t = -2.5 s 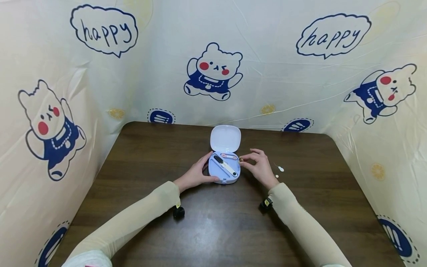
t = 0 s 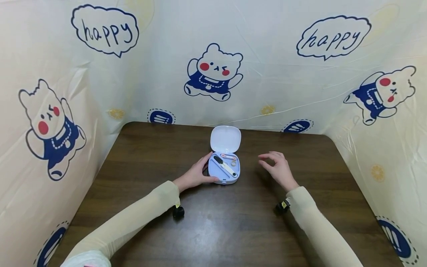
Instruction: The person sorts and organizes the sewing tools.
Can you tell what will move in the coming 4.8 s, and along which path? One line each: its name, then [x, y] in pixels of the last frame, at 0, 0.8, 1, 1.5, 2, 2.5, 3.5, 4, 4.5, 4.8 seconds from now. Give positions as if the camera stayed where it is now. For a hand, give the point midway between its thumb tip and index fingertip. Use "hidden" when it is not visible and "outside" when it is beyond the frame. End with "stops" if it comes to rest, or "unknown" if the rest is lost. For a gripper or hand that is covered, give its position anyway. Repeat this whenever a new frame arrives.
white needle threader: [281, 170] [281, 170] [280, 169] [280, 170] [281, 169] [280, 168] [267, 165] [257, 163] [245, 163] [239, 165]
right hand: [254, 159] [276, 166] [277, 169] [277, 171] [277, 171] [277, 169] [263, 165] [253, 163] [241, 163] [235, 165]

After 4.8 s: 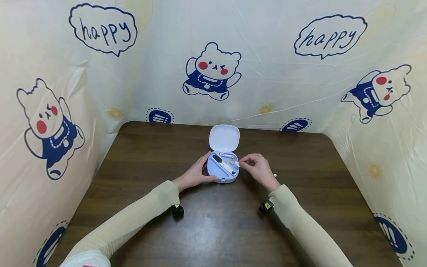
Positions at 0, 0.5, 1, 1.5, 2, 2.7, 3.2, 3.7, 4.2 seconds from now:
white needle threader: [238, 164] [227, 167] [223, 170] [221, 173] stops
right hand: [233, 164] [223, 168] [219, 172] [216, 174] [214, 175] [216, 175] [226, 171] [245, 169] [266, 170]

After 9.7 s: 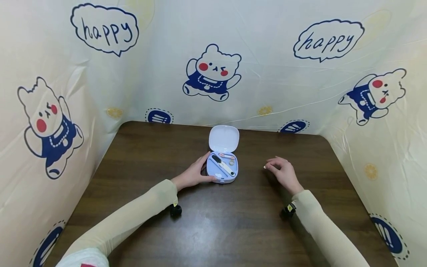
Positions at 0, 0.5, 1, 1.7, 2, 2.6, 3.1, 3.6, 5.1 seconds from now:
small white button: [265, 168] [253, 166] [242, 165] [230, 164] [223, 165] [215, 167] stops
right hand: [260, 166] [248, 165] [237, 164] [223, 164] [217, 166] [210, 168] [208, 168] [212, 162] [229, 127]

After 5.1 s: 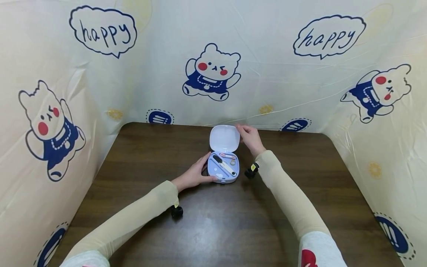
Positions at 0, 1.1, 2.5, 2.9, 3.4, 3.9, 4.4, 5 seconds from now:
right hand: [229, 127] [231, 132] [231, 151] [230, 156] [231, 162] [230, 170] [229, 173] [225, 171]

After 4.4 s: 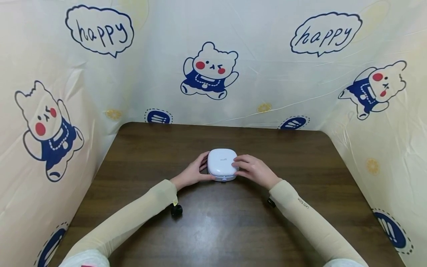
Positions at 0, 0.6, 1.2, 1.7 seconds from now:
right hand: [228, 172] [224, 169] [219, 165] [219, 165]

